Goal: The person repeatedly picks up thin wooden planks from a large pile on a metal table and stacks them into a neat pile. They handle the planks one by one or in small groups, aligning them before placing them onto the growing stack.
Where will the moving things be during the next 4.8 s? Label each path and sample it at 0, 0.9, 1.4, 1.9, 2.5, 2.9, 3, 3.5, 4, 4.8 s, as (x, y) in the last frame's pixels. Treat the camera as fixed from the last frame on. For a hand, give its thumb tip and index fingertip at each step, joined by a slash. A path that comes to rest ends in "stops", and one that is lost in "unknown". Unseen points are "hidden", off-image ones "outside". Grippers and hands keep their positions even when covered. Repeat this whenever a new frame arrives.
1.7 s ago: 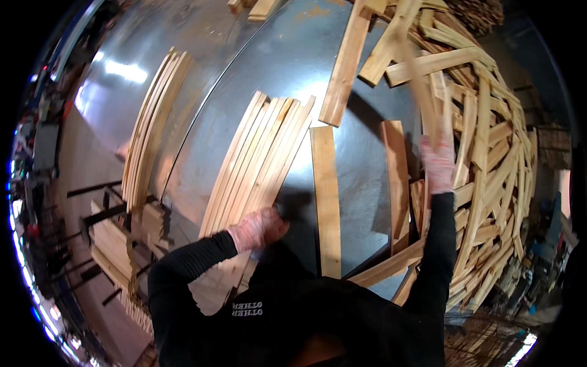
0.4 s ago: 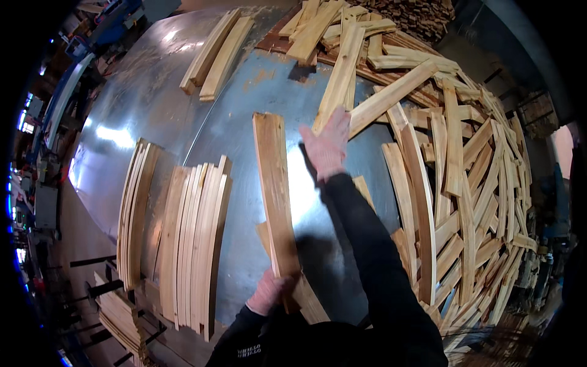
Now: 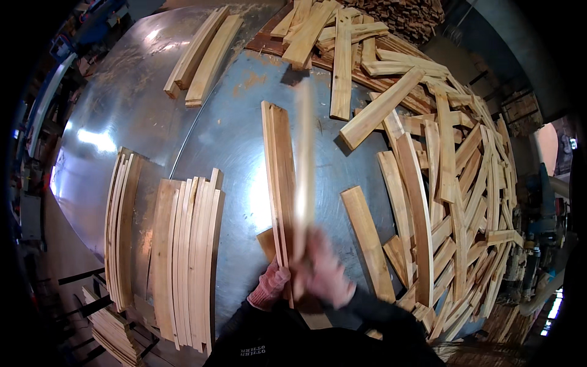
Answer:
knotty wooden plank: (289, 275) (289, 275) (289, 275) (334, 305) (331, 272) (329, 274) (330, 282) (241, 251) (246, 284) (246, 284)
bundle of thin planks: (279, 188) (275, 198) (231, 246) (255, 251) (261, 277) (255, 282) (269, 289) (221, 257) hidden hidden
plank with dark bark edge: (382, 108) (383, 103) (300, 246) (332, 252) (334, 225) (330, 220) (334, 227) (254, 223) (331, 200) (325, 196)
left hand: (289, 271)/(297, 262) (289, 278)/(291, 260) (253, 311)/(237, 292) (263, 325)/(238, 307) (259, 330)/(264, 314) (259, 336)/(253, 318) (260, 342)/(277, 328) (234, 339)/(220, 332) (232, 273)/(226, 260) (199, 89)/(191, 87)
right hand: (303, 249)/(312, 221) (356, 86)/(390, 81) (307, 305)/(332, 276) (348, 301)/(324, 285) (338, 269)/(334, 254) (335, 280)/(332, 259) (336, 289)/(326, 269) (231, 293)/(247, 260) (322, 265)/(331, 236) (319, 284)/(334, 256)

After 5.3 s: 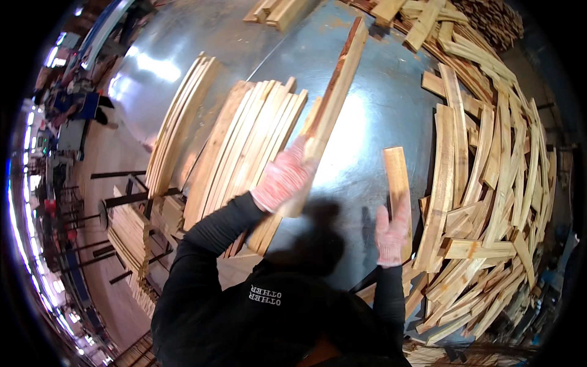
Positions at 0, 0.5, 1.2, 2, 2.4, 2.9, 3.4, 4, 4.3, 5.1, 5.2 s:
plank with dark bark edge: (328, 115) (247, 166) hidden hidden hidden hidden hidden hidden hidden hidden hidden
tan wooden plank: (399, 197) (388, 213) (371, 192) (369, 181) (371, 162) (378, 191) hidden hidden hidden hidden hidden
bundle of thin planks: hidden hidden hidden hidden hidden hidden (373, 190) (333, 180) (331, 181) (334, 188) (330, 192)
left hand: (319, 167)/(310, 144) (236, 162)/(235, 158) (324, 208)/(346, 215) (387, 243)/(389, 234) (388, 227)/(384, 224) (368, 233)/(367, 229) (356, 245)/(351, 222) (315, 235)/(295, 209) (315, 236)/(295, 212) (322, 240)/(303, 211) (317, 237)/(313, 212)
right hand: (375, 207)/(402, 189) (378, 203)/(400, 175) (386, 252)/(393, 233) (475, 228)/(487, 236) (451, 279)/(469, 274) (399, 274)/(392, 249) (370, 230)/(378, 216) (395, 225)/(406, 209) (409, 197)/(393, 181) (391, 191)/(404, 176) (407, 187)/(418, 174)

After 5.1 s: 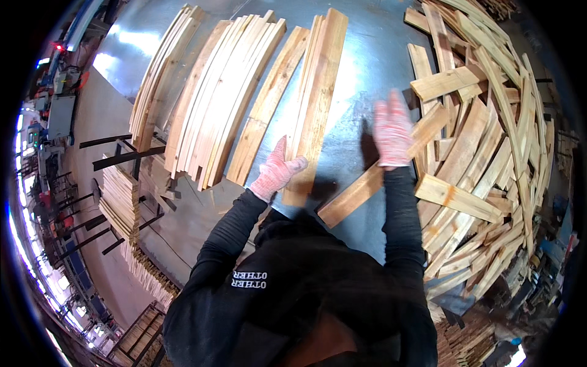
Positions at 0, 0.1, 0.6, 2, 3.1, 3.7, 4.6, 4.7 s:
bundle of thin planks: (316, 106) (312, 106) (321, 56) outside hidden hidden hidden hidden
bundle of wooden planks: hidden hidden hidden hidden (350, 104) (328, 100) (348, 105) (350, 106)
left hand: (305, 158)/(286, 134) (298, 150)/(296, 132) (319, 109)/(309, 95) outside (341, 82)/(338, 88) (342, 88)/(315, 81) (338, 159)/(334, 143) (338, 159)/(336, 145)
right hand: (377, 105)/(390, 93) (394, 102)/(406, 93) (315, 109)/(338, 88) (431, 126)/(436, 85) (361, 178)/(378, 149) (402, 137)/(425, 122) (348, 153)/(376, 124) (345, 151)/(373, 123)

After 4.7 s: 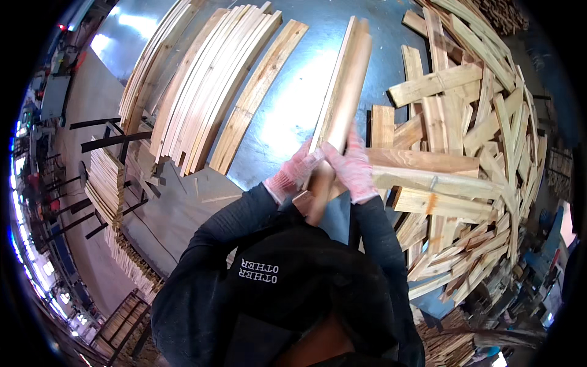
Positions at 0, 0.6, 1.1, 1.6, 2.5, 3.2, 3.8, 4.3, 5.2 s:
bundle of wooden planks: (338, 101) (324, 114) (303, 107) (301, 91) (308, 102) (310, 100) (300, 105) (313, 99) (299, 94)
reddish-brown wooden plank: (417, 161) (417, 161) (401, 171) (471, 121) (314, 98) hidden hidden hidden hidden
brown wooden plank: hidden hidden hidden hidden hidden hidden (519, 165) (325, 94) (329, 94)
left hand: (321, 153)/(321, 139) (286, 150)/(317, 157) (274, 170)/(285, 148) (270, 156)/(259, 128) (281, 162)/(267, 129) (283, 175)/(260, 133) (271, 167)/(253, 126) (279, 173)/(257, 131) (277, 170)/(251, 140)
right hand: (329, 146)/(360, 119) (358, 103)/(357, 102) (374, 176)/(371, 146) unknown

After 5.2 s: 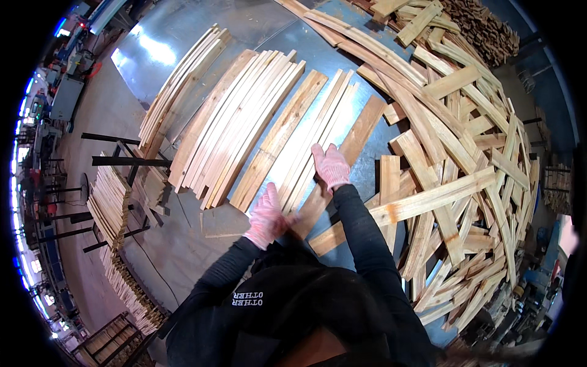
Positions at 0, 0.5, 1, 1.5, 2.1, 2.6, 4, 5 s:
large stack of pale planks: (231, 124) (231, 124) (231, 124) (250, 129) (251, 132) (231, 118) (156, 57) (156, 57)
narrow stack of planks: (177, 84) (177, 84) (177, 84) (177, 84) (177, 84) (176, 85) (72, 121) (111, 150)
bundle of wooden planks: (316, 142) (325, 170) (316, 156) (285, 146) hidden hidden hidden hidden
left hand: (293, 211)/(271, 182) (285, 211)/(304, 214) (272, 181)/(260, 162) (204, 132)/(195, 127) (207, 140)/(204, 130) (172, 102)/(169, 78) (78, 128)/(67, 127) (122, 155)/(121, 157)
right hand: (319, 146)/(331, 151) (335, 167)/(338, 166) (298, 177)/(341, 152) (269, 164)/(310, 147) (265, 166)/(302, 148) (234, 144)/(270, 135) (143, 80)/(161, 62) (164, 80)/(175, 68)

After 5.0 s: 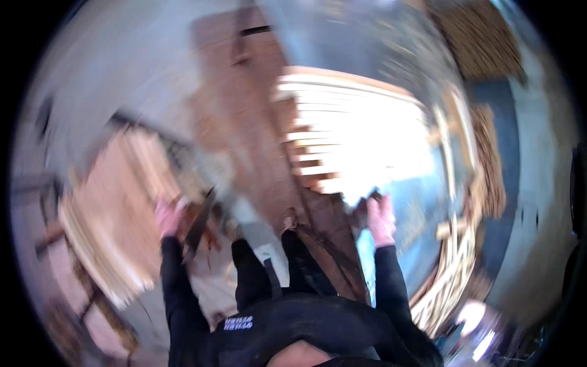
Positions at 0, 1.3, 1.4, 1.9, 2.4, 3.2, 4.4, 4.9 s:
plank with orange stain: (416, 315) (416, 315) (416, 315) (416, 315) (416, 315) (416, 315) (416, 315) (418, 287)
pair of knotty planks: hidden (428, 151) (426, 173) (426, 179) (429, 188) (439, 159) (396, 205) (387, 222)
left hand: (182, 201)/(168, 195) (367, 172)/(380, 147) (365, 173)/(379, 149) (354, 159)/(364, 134) (361, 161)/(365, 136) (360, 147)/(371, 137) (387, 223)/(379, 211) (385, 242)/(375, 229)
right hand: (370, 205)/(383, 197) (428, 157)/(434, 167) (433, 170)/(430, 180) (428, 174)/(441, 187) (437, 187)/(440, 189) (450, 164)/(450, 160) (403, 254)/(404, 251) (418, 271)/(417, 287)

